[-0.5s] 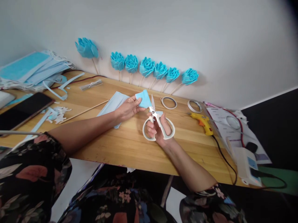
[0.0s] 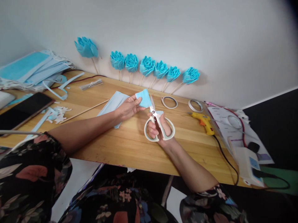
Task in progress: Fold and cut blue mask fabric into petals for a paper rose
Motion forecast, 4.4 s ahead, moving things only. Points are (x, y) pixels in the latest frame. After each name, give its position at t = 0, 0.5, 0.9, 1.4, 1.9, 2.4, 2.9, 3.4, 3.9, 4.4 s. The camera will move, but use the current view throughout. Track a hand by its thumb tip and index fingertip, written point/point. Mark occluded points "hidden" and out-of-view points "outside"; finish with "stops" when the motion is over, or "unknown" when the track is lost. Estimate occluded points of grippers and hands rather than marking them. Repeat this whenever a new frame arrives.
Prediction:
left hand: (144, 98)/(145, 97) (144, 96)/(145, 98) (143, 95)/(143, 100) (143, 95)/(143, 99) (147, 100)/(145, 105) (148, 103)/(147, 106) (148, 103)/(147, 107) (147, 98)/(145, 106) (147, 99)/(147, 103) (146, 98)/(144, 103)

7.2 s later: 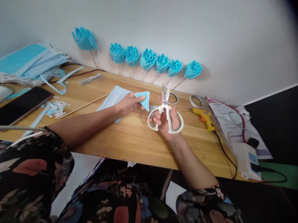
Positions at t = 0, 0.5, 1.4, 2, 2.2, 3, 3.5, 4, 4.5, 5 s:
white-handled scissors: (165, 110) (164, 109) (163, 110) (163, 110) (163, 110) (190, 131) (198, 134) stops
blue mask fabric square: (144, 99) (144, 100) (144, 99) (144, 99) (144, 98) (145, 99) (153, 100) (159, 100) (154, 108) (153, 108)
left hand: (148, 97)/(146, 103) (148, 98)/(146, 103) (148, 96)/(146, 102) (148, 95)/(146, 101) (147, 93)/(146, 100) (146, 93)/(146, 99) (157, 95)/(155, 100) (160, 99)/(154, 100) (157, 107)/(150, 108) (156, 104)/(149, 106)
right hand: (175, 102)/(157, 96) (174, 102)/(155, 97) (172, 102)/(153, 99) (172, 102)/(153, 100) (171, 102)/(153, 98) (192, 134)/(190, 126) (165, 108)/(163, 101) (163, 97)/(166, 105) (158, 103)/(158, 100) (159, 103)/(159, 107)

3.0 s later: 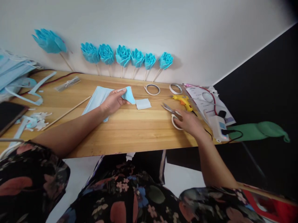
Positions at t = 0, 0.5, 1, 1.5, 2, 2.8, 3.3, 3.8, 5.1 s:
white-handled scissors: (175, 115) (181, 117) stops
blue mask fabric square: (129, 95) (136, 94) (141, 93) (139, 101) (138, 101) (140, 101) (137, 100) (138, 100) (140, 102)
left hand: (129, 89)/(130, 94) (138, 89)/(138, 94) (141, 92)/(137, 94) (141, 100)/(135, 102) (139, 97)/(134, 100) (139, 96)/(137, 100) (137, 93)/(136, 100) (140, 97)/(137, 100) (140, 96)/(139, 100)
right hand: (175, 118)/(173, 111) (147, 99)/(146, 94) (143, 90)/(148, 97) (141, 96)/(141, 93) (141, 96)/(143, 99) (148, 91)/(148, 96) (139, 98)/(137, 98) (144, 95)/(143, 90) (143, 95)/(143, 96)

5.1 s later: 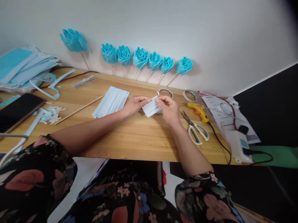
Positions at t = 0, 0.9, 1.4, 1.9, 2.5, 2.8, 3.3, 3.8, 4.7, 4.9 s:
blue mask fabric square: (152, 107) (152, 107) (151, 107) (149, 106) (149, 101) (150, 102) (150, 102) (151, 100) (149, 106) (149, 109)
left hand: (153, 100)/(152, 104) (153, 102)/(150, 105) (152, 103)/(151, 106) (153, 103)/(149, 104) (150, 96)/(146, 99) (151, 97)/(147, 99) (150, 97)/(146, 99) (147, 97)/(147, 97) (148, 96)/(148, 99) (152, 101)/(148, 104)
right hand: (156, 99)/(155, 100) (154, 101)/(156, 95) (155, 99)/(156, 93) (151, 102)/(152, 94) (152, 101)/(152, 93) (151, 103)/(151, 94) (152, 102)/(153, 104) (154, 100)/(154, 99) (150, 104)/(151, 108) (150, 104)/(151, 109)

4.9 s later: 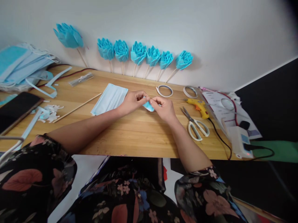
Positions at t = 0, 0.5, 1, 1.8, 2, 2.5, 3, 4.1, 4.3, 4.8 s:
blue mask fabric square: (149, 105) (147, 101) (148, 102) (145, 99) (145, 100) (145, 103) (145, 102) (147, 96) stops
left hand: (151, 97)/(147, 101) (146, 94)/(143, 98) (146, 94)/(143, 98) (144, 92)/(141, 95) (145, 94)/(143, 97) (146, 95)/(143, 98) (147, 94)/(144, 97) (146, 92)/(144, 93) (146, 93)/(144, 95) (148, 91)/(148, 93)
right hand: (149, 100)/(150, 106) (150, 98)/(151, 102) (157, 92)/(156, 98) (115, 154)/(102, 156) (152, 101)/(147, 98) (145, 99)/(147, 104) (147, 99)/(146, 103) (152, 96)/(150, 96) (157, 92)/(151, 92) (147, 98)/(149, 103)

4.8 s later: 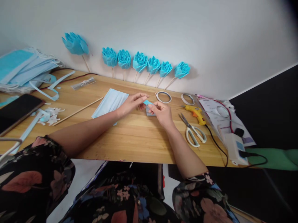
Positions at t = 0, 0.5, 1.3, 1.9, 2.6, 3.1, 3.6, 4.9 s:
blue mask fabric square: (148, 103) (148, 107) (139, 101) (139, 98) (140, 97) (138, 97) (138, 96) (138, 99)
pale blue mask fabric square: (151, 112) (151, 112) (152, 111) (156, 101) (149, 101) (149, 105) (148, 106) (149, 104)
left hand: (148, 98)/(148, 99) (150, 101)/(144, 105) (144, 94)/(145, 97) (151, 100)/(148, 100) (145, 100)/(144, 101) (142, 101)/(145, 102) (147, 100)/(148, 98) (147, 104)/(144, 103)
right hand: (148, 104)/(149, 109) (148, 104)/(147, 108) (155, 106)/(154, 104) (158, 99)/(160, 98) (151, 102)/(153, 105) (157, 101)/(152, 101) (149, 105)/(149, 105) (156, 99)/(154, 101)

